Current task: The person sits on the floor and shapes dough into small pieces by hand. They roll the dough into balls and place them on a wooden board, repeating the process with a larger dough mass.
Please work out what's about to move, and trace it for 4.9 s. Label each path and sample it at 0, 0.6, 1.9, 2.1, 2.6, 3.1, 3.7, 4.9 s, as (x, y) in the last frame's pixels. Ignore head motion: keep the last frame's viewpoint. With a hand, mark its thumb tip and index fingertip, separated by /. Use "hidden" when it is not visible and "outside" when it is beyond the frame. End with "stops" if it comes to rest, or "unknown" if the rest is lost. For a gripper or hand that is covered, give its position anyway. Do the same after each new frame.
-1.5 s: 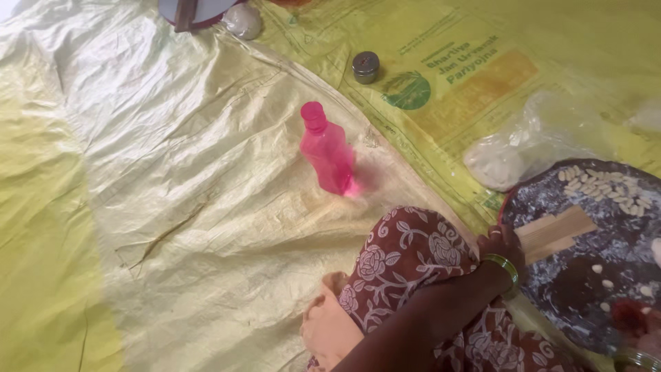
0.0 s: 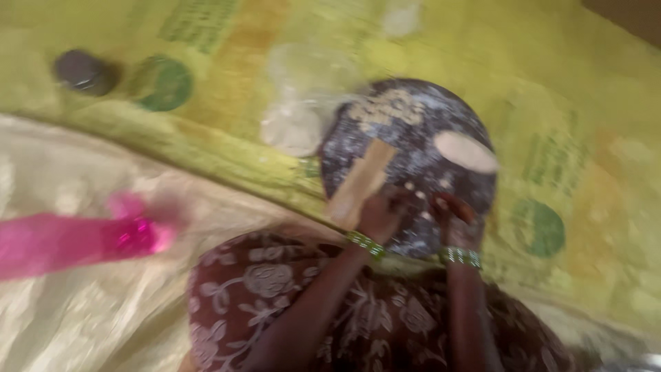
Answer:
left hand: (408, 203)/(406, 194) (416, 210)/(422, 189) (427, 207)/(433, 194) (428, 206)/(435, 195) (423, 200)/(424, 195) (397, 188)/(400, 186) (406, 187)/(413, 193) (413, 190)/(420, 186)
right hand: (449, 203)/(445, 201) (440, 206)/(441, 196) (437, 205)/(438, 192) (438, 204)/(439, 192) (433, 205)/(441, 190) (446, 203)/(446, 191) (443, 197)/(439, 189) (432, 198)/(428, 191)

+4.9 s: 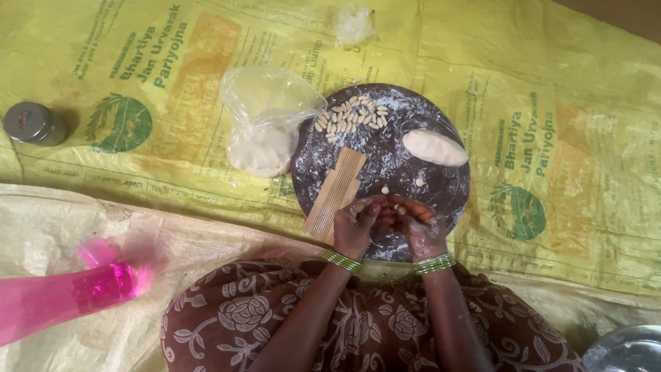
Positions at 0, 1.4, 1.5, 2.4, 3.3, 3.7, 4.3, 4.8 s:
small dough piece: (397, 208) (380, 213) (379, 214) hidden (391, 203) (391, 203) (405, 219) (393, 211)
left hand: (377, 205)/(383, 200) (373, 214)/(364, 203) (370, 213)/(359, 200) (378, 216)/(365, 197) (370, 209)/(359, 193) (369, 209)/(359, 193) (399, 225)/(405, 209) (393, 217)/(394, 206)
right hand: (398, 208)/(394, 201) (379, 221)/(378, 207) (379, 221)/(376, 208) (383, 206)/(377, 184) (397, 201)/(387, 189) (395, 210)/(392, 201) (410, 226)/(405, 214) (398, 217)/(395, 209)

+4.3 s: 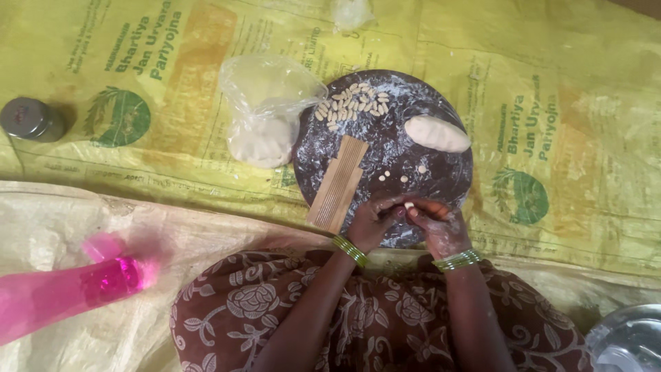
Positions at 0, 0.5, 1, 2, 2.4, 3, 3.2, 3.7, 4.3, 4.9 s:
small dough piece: (409, 206) (397, 198) (390, 196) (389, 196) (392, 202) (385, 192) (387, 194) (393, 193) (417, 189) (424, 182)
left hand: (402, 212)/(409, 195) (397, 204)/(398, 193) (391, 199)/(393, 192) (387, 196)/(388, 193) (377, 190)/(380, 186) (380, 192)/(383, 184) (382, 194)/(384, 186) (391, 201)/(394, 184) (366, 181)/(374, 194) (375, 195)/(374, 187)
right hand: (414, 213)/(409, 201) (402, 204)/(398, 196) (397, 204)/(396, 197) (395, 203)/(393, 197) (396, 202)/(395, 198) (402, 198)/(398, 188) (391, 199)/(392, 186) (398, 195)/(395, 188) (417, 189)/(417, 178) (427, 184)/(425, 174)

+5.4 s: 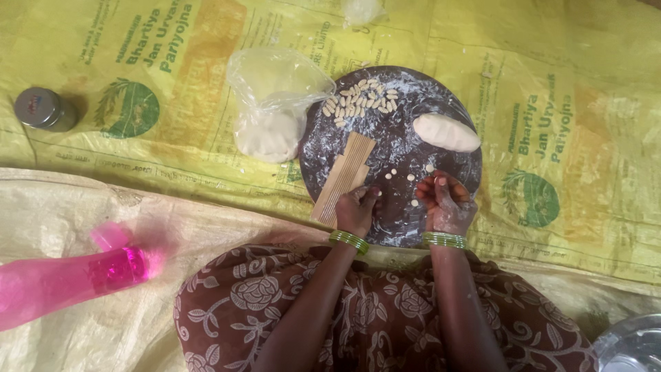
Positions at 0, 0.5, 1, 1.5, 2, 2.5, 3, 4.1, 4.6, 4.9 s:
small dough piece: (416, 185) (403, 189) (398, 190) (399, 188) (401, 186) (402, 185) (399, 186) hidden (393, 190) (391, 189)
left hand: (377, 189)/(377, 190) (388, 191)/(386, 180) (392, 197)/(397, 179) (375, 181)/(381, 188) (370, 198)/(372, 189) (368, 197)/(369, 188) (380, 197)/(380, 185) (390, 193)/(391, 185) stops
right hand: (439, 177)/(436, 173) (410, 190)/(408, 182) (402, 195)/(405, 186) (444, 180)/(442, 174) (416, 191)/(411, 180) (405, 186)/(405, 178) (404, 187)/(404, 182) (399, 194)/(394, 191) (399, 190)/(397, 191) (399, 191)/(400, 194)

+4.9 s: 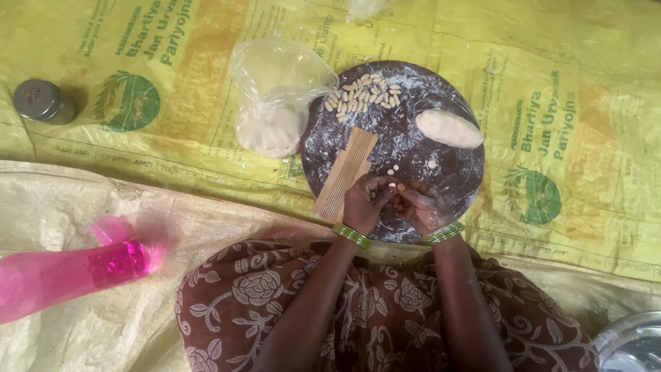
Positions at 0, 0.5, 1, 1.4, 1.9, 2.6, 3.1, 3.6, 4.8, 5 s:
small dough piece: (393, 185) (388, 184) (402, 184) (409, 184) (417, 178) (409, 182) (406, 184) (404, 181) (416, 196) (417, 198)
left hand: (393, 189)/(392, 180) (385, 183)/(383, 181) (378, 184)/(375, 177) (377, 181)/(377, 174) (382, 179)/(383, 177) (383, 184)/(382, 180) (380, 182)/(378, 177) (375, 181)/(374, 180) (371, 202)/(376, 185) (367, 200)/(372, 188)
right hand: (400, 187)/(402, 190) (396, 191)/(395, 188) (406, 184)/(405, 177) (407, 184)/(409, 177) (418, 172)/(411, 179) (408, 180)/(408, 179) (405, 184)/(407, 177) (404, 182)/(405, 179) (410, 187)/(401, 173) (435, 184)/(430, 177)

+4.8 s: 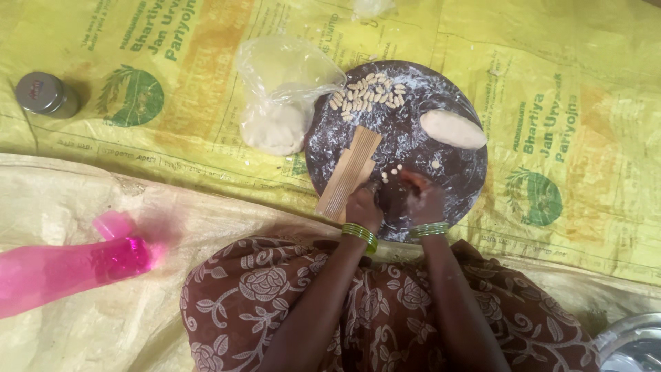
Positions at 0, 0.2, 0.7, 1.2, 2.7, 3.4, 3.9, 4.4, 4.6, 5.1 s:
small dough piece: (418, 195) (420, 198) (412, 194) (403, 190) (397, 199) (420, 175) (423, 179) (427, 177) (425, 179) (422, 180)
left hand: (373, 201)/(379, 184) (370, 199)/(375, 186) (374, 194)/(383, 181) (403, 193)/(405, 175) (386, 183)/(383, 178) (379, 176)/(384, 168) (381, 180)/(383, 165) (384, 176)/(387, 176) (377, 175)/(375, 170) (374, 176)/(375, 167)
right hand: (413, 187)/(405, 173) (438, 184)/(433, 176) (420, 196)/(422, 192) (409, 192)/(409, 180) (403, 202)/(409, 183) (421, 177)/(420, 173) (423, 177)/(418, 173) (430, 174)/(423, 174) (428, 175)/(426, 171) (426, 172)/(420, 171)

